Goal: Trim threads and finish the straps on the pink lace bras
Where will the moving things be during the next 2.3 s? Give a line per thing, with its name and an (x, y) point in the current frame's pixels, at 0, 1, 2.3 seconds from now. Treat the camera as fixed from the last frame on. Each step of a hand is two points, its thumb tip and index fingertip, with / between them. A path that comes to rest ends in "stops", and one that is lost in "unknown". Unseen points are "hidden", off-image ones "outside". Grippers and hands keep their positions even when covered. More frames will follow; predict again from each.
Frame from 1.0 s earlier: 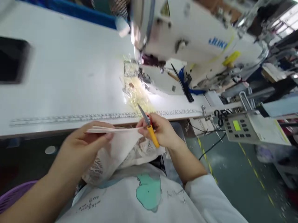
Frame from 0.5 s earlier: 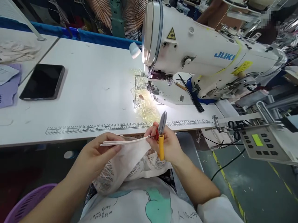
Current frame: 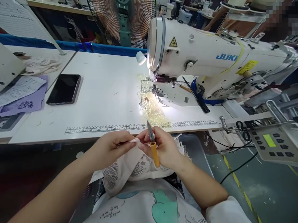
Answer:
pink lace bra: (131, 164) (127, 171) (126, 165)
yellow-handled scissors: (153, 144) (168, 153) (185, 112)
right hand: (139, 148)/(144, 142) (160, 168)/(167, 155) (176, 111)/(185, 114)

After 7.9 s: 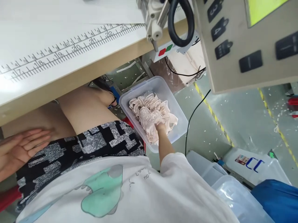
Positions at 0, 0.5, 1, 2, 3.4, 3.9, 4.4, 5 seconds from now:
pink lace bra: (151, 119) (141, 124) (122, 133) stops

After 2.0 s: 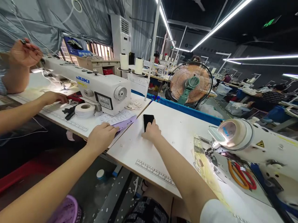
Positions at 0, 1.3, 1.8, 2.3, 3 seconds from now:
black smartphone: (149, 123) (198, 169) (202, 174) (199, 169) (199, 169)
purple QR-code ticket: (125, 124) hidden hidden (153, 144) (153, 144)
right hand: (142, 136)/(148, 125) (211, 196)/(216, 187) (210, 177)/(223, 184) (206, 163)/(199, 157) (193, 166)/(190, 152)

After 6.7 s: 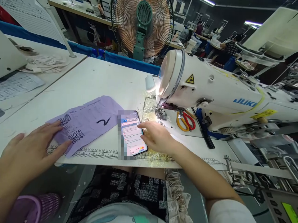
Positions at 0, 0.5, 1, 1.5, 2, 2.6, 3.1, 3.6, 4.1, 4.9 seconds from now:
right hand: (143, 137)/(138, 130) (139, 139)/(138, 125) (147, 132)/(141, 125) (146, 134)/(140, 129) (141, 159)/(137, 125) (138, 149)/(137, 126) (137, 151)/(136, 132) (138, 150)/(136, 132) (137, 160)/(135, 146) (136, 151)/(138, 134)

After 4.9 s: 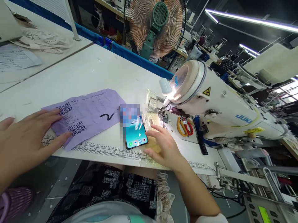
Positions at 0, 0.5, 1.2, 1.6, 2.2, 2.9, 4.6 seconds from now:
black smartphone: (135, 128) (135, 128) (135, 128) (135, 128) (135, 128) (136, 122) outside
right hand: (144, 151)/(146, 133) (126, 146)/(131, 125) (130, 142)/(134, 124) (135, 135)/(138, 122) (122, 140)/(133, 117) (136, 142)/(145, 124) unknown

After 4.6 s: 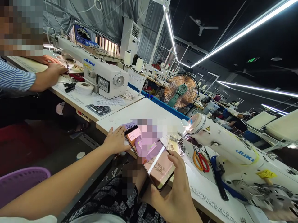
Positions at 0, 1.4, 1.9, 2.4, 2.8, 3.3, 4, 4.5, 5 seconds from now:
black smartphone: (150, 156) (149, 158) (148, 158) (148, 157) (148, 155) (148, 156) (159, 146) (174, 141) (177, 142)
right hand: (158, 184)/(169, 157) (156, 186)/(167, 160) (154, 186)/(166, 159) (154, 184)/(164, 158) (154, 185)/(165, 158) (156, 188)/(169, 159) (175, 187)/(185, 153) (194, 184)/(205, 149) (198, 185)/(208, 151)

